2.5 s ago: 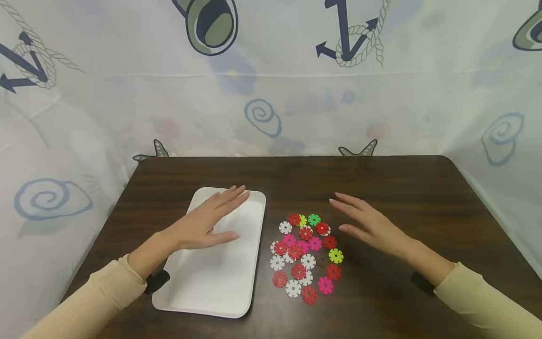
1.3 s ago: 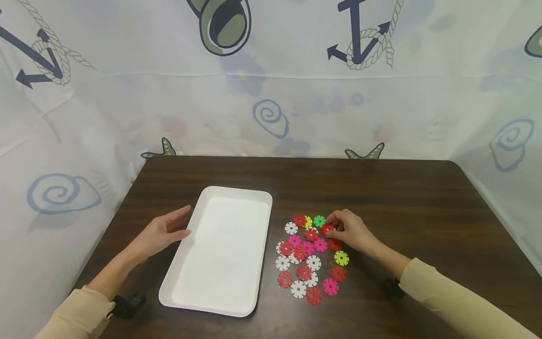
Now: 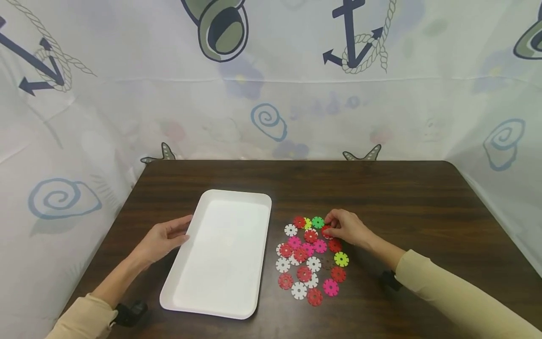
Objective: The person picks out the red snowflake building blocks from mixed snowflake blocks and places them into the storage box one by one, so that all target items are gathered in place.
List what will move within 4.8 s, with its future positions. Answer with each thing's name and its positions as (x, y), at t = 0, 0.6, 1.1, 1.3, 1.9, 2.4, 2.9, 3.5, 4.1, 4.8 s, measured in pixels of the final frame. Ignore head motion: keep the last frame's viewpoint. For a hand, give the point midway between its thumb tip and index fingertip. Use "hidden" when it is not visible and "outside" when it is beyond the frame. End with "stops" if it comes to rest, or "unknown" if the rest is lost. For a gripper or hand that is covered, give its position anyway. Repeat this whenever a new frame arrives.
red snowflake block: (328, 232) (328, 231) (327, 230) (325, 227) (328, 229) (329, 230) (320, 224) (246, 202) (208, 205) (213, 214)
right hand: (318, 229) (320, 231) (320, 226) (318, 223) (321, 225) (321, 225) (311, 220) (240, 199) (202, 201) (209, 209)

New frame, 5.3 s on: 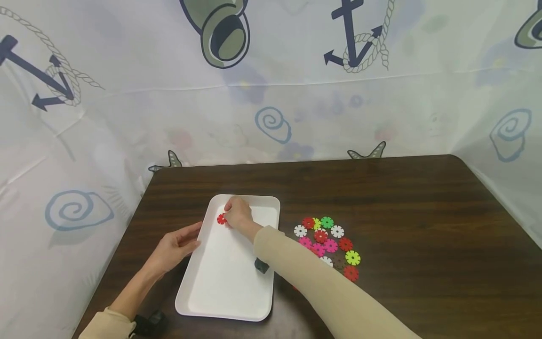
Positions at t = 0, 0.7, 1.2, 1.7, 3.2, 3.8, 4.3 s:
right hand: (220, 213) (224, 206) (273, 209) (321, 224) (338, 241) (339, 239) (335, 235)

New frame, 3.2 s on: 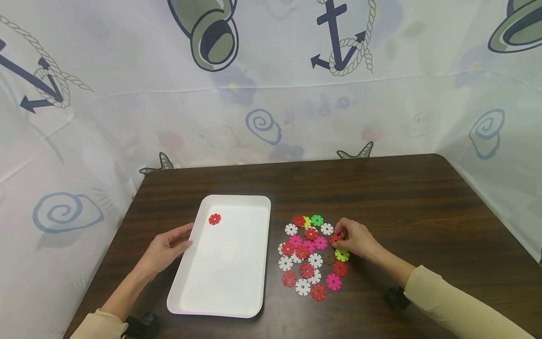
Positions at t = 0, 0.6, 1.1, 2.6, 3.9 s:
red snowflake block: (335, 240) (336, 239) (332, 237) (214, 217) (209, 235)
right hand: (327, 239) (328, 238) (324, 233) (209, 214) (202, 233)

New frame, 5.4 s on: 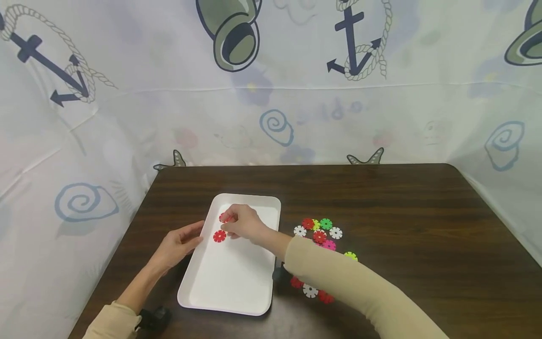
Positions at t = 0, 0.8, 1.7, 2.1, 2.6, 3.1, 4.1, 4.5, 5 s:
red snowflake block: (349, 272) (349, 272) (349, 272) (349, 272) (348, 270) (349, 270) (351, 272) (346, 268) (313, 250)
right hand: (215, 225) (272, 220) (330, 239) (339, 259) (339, 267) (338, 269) (341, 270) (336, 264) (303, 248)

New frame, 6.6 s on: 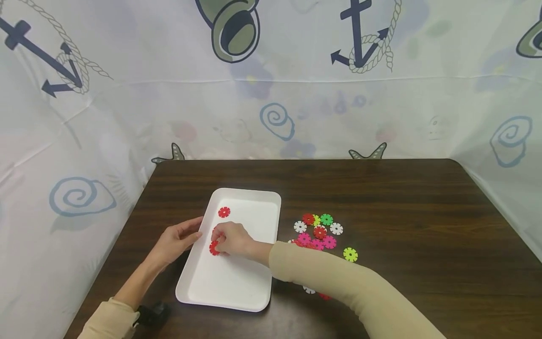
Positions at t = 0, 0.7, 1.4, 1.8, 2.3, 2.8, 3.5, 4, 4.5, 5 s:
right hand: (207, 245) (207, 245) (214, 237) (236, 226) (277, 218) (308, 217) (315, 224) (313, 229) stops

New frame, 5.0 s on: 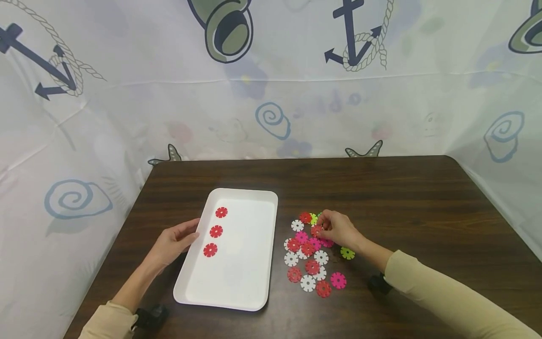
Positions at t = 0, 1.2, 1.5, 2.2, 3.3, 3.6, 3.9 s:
red snowflake block: (318, 231) (297, 230) (270, 236) (216, 260) (203, 270) stops
right hand: (311, 230) (291, 228) (264, 233) (211, 257) (197, 265) stops

